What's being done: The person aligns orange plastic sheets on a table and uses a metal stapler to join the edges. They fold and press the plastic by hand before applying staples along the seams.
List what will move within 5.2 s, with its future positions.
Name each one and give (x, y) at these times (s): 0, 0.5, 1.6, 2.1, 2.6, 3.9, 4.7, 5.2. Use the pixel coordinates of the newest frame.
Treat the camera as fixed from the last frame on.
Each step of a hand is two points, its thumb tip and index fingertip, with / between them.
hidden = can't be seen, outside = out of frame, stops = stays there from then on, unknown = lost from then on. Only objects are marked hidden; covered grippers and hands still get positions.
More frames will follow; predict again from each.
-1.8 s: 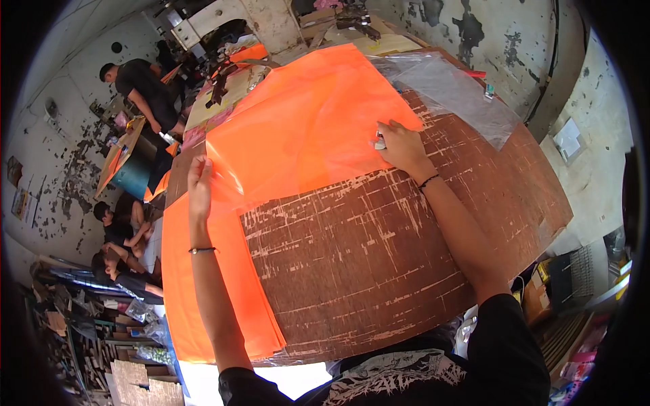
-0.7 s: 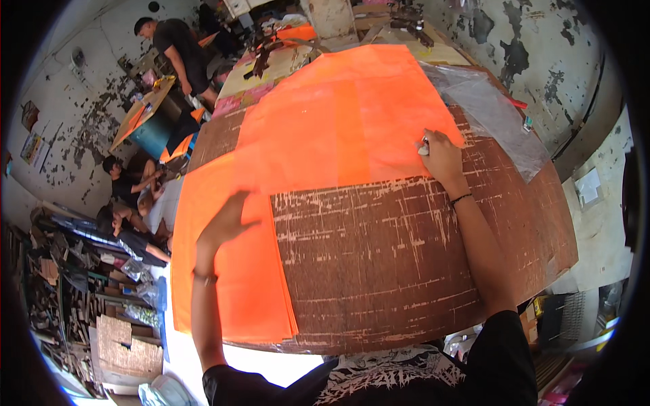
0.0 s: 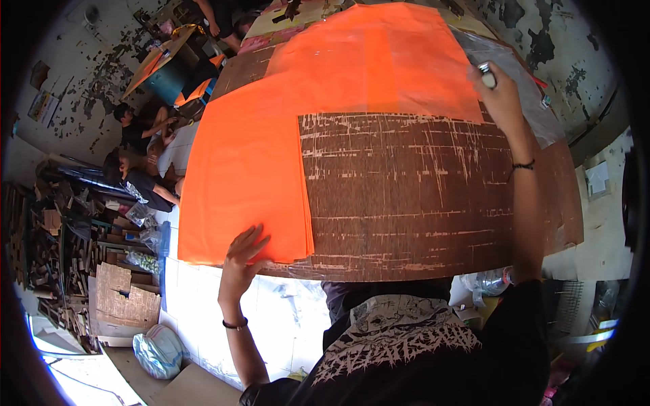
small metal stapler: (487, 76) (462, 141) (461, 143) (461, 146) (462, 147) (488, 192) (528, 119) (534, 180)
orange plastic sheet: (246, 178) (244, 175) (244, 175) (245, 174) (246, 173) (340, 196) (417, 189) (416, 199)
clear plastic sheet: (520, 81) (520, 81) (520, 81) (520, 81) (520, 81) (520, 81) (516, 78) (508, 149)
left hand: (271, 257)/(267, 235) (276, 253)/(278, 239) (284, 251)/(279, 243) (290, 261)/(283, 242) (290, 264)/(283, 241) (462, 257)/(465, 212) (419, 257)/(410, 211) (412, 257)/(416, 217)
right hand: (471, 66)/(481, 74) (450, 136)/(465, 139) (449, 140)/(463, 138) (449, 144)/(465, 143) (450, 144)/(463, 141) (464, 199)/(469, 186) (531, 121)/(533, 111) (527, 177)/(535, 168)

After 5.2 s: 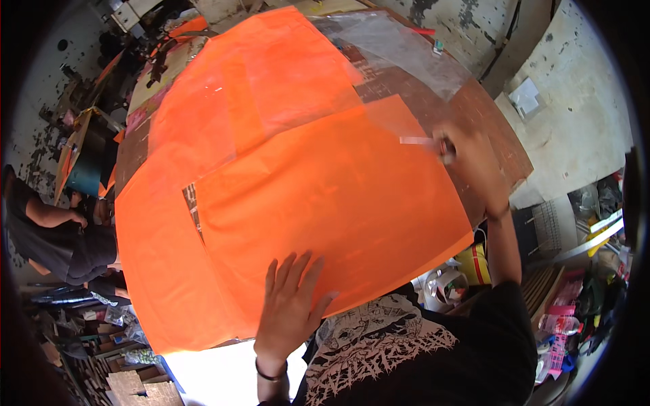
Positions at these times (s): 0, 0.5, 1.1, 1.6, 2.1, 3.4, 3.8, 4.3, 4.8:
small metal stapler: (446, 150) (469, 262) (486, 242) (488, 251) (480, 259) (481, 268) (483, 271) stops
orange plastic sheet: (330, 208) (330, 208) (328, 216) (333, 213) (328, 222) (323, 217) (325, 217) (321, 216) (321, 230)
clear plastic sheet: (396, 137) (422, 199) (414, 200) (424, 207) (419, 204) (424, 208) (433, 214) (425, 219) (409, 229)
left hand: (330, 291)/(317, 253) (375, 193)/(366, 147) unknown
right hand: (437, 150)/(443, 136) (450, 250)/(463, 241) (470, 231)/(478, 238) (466, 245)/(478, 246) (463, 253)/(473, 258) (463, 261)/(473, 263) (464, 265)/(473, 267) (462, 267)/(473, 266) (469, 263)/(480, 262)

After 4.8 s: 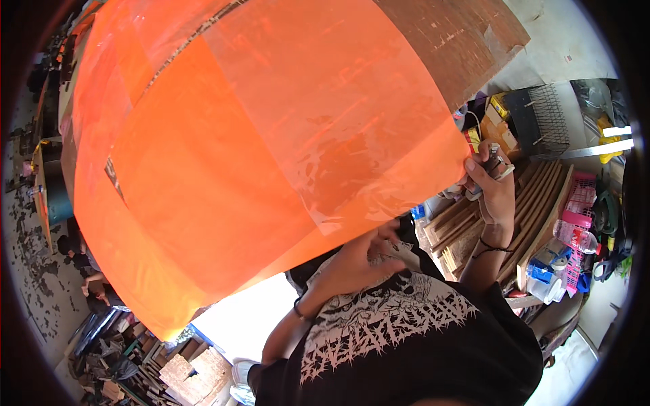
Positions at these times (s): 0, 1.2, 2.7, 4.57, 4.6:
small metal stapler: (495, 167) (418, 226) (489, 140) (436, 167) (440, 164)
orange plastic sheet: (259, 147) (276, 153) (267, 141) (215, 101) (217, 101)
clear plastic sheet: (335, 112) (349, 129) (342, 112) (276, 157) (277, 156)
left hand: (407, 265)/(402, 247) (396, 206)/(403, 205) (389, 224)/(394, 218) (178, 238)/(190, 221) (184, 235)/(196, 216)
right hand: (468, 157)/(483, 155) (426, 203)/(405, 201) (477, 124)/(468, 119) (396, 153)/(417, 156) (396, 149)/(417, 153)

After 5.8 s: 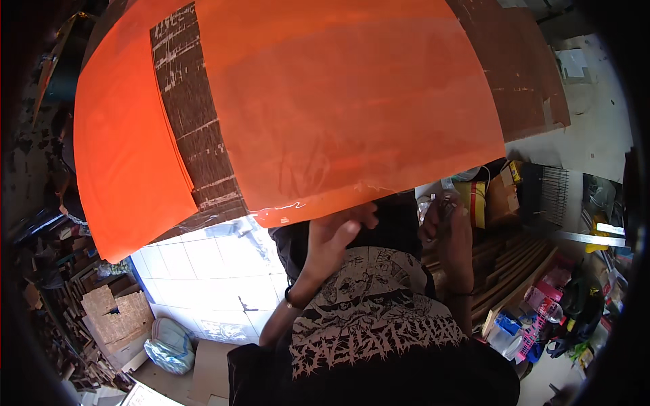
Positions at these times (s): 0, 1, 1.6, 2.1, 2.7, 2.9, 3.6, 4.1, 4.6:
small metal stapler: (439, 215) (417, 214) (413, 215) (465, 198) (511, 178) (510, 177) (462, 221) (417, 231) (414, 232)
orange plastic sheet: (340, 61) (352, 91) (344, 94) (349, 86) (355, 83) (360, 82) (362, 85) (357, 103) (351, 111)
clear plastic sheet: (355, 117) (360, 130) (355, 132) (359, 126) (364, 131) (369, 131) (366, 129) (364, 139) (358, 145)
left hand: (352, 211)/(361, 197) (395, 185)/(404, 189) (398, 186)/(407, 192) (390, 193)/(398, 192) (401, 202)/(399, 193) (396, 204)/(394, 195) (400, 223)/(398, 200) (392, 209)/(402, 203) (392, 208)/(408, 204)
right hand: (457, 198)/(440, 199) (423, 190)/(402, 185) (421, 191)/(403, 182) (469, 181)/(461, 167) (496, 152)/(495, 148) (495, 152)/(494, 147) (490, 209)/(461, 192) (427, 211)/(405, 203) (421, 210)/(403, 202)

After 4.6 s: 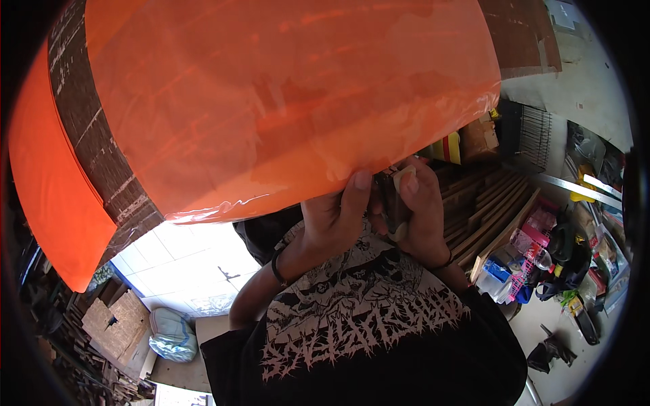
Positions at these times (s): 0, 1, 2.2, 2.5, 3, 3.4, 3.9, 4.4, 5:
small metal stapler: (392, 199) (389, 192) (390, 188) (387, 192) (513, 96) (521, 115) (502, 7) (498, 120) (403, 189)
orange plastic sheet: (279, 41) (275, 42) (275, 42) (275, 41) outside outside outside outside (355, 4)
clear plastic sheet: (297, 86) (293, 88) (291, 87) (291, 87) (287, 65) (264, 48) (268, 34) outside (264, 36)
left hand: (358, 171)/(380, 161) (363, 166)/(380, 154) (365, 165)/(382, 154) (360, 161)/(377, 152) (318, 171)/(334, 178) (210, 176)/(231, 169) (168, 144)/(202, 157) (187, 114)/(158, 108) (324, 246)/(307, 179)
right hand: (400, 170)/(372, 158) (400, 164)/(375, 157) (397, 157)/(373, 153) (389, 152)/(369, 148) (503, 81)/(488, 80) (497, 115)/(490, 89) outside (476, 87)/(494, 84) (424, 161)/(388, 148)

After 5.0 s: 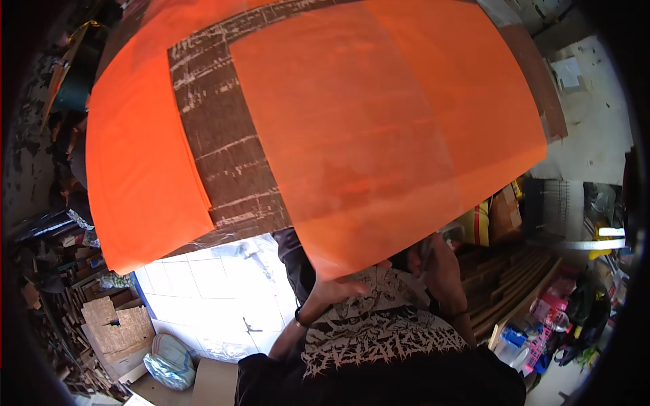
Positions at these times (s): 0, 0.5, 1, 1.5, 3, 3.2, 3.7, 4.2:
small metal stapler: (428, 251) (407, 261) (407, 263) (404, 259) (473, 221) (528, 195) (552, 132) (483, 6)
orange plastic sheet: (401, 117) (402, 138) (399, 142) (396, 149) (396, 140) (387, 131) (325, 91) (297, 68)
clear plastic sheet: (345, 132) (353, 153) (352, 157) (353, 163) (349, 154) (329, 139) (222, 97) (189, 83)
left hand: (366, 279)/(360, 233) (385, 235)/(387, 236) (385, 236)/(391, 237) (391, 236)/(400, 236) (376, 241)/(384, 236) (360, 248)/(366, 237) (215, 247)/(229, 252) (365, 188)/(352, 133)
right hand: (443, 229)/(419, 220) (418, 250)/(398, 236) (409, 243)/(392, 231) (408, 244)/(392, 231) (487, 206)/(474, 193) (523, 171)/(516, 163) (536, 103)/(529, 102) (484, 7)/(489, 0)

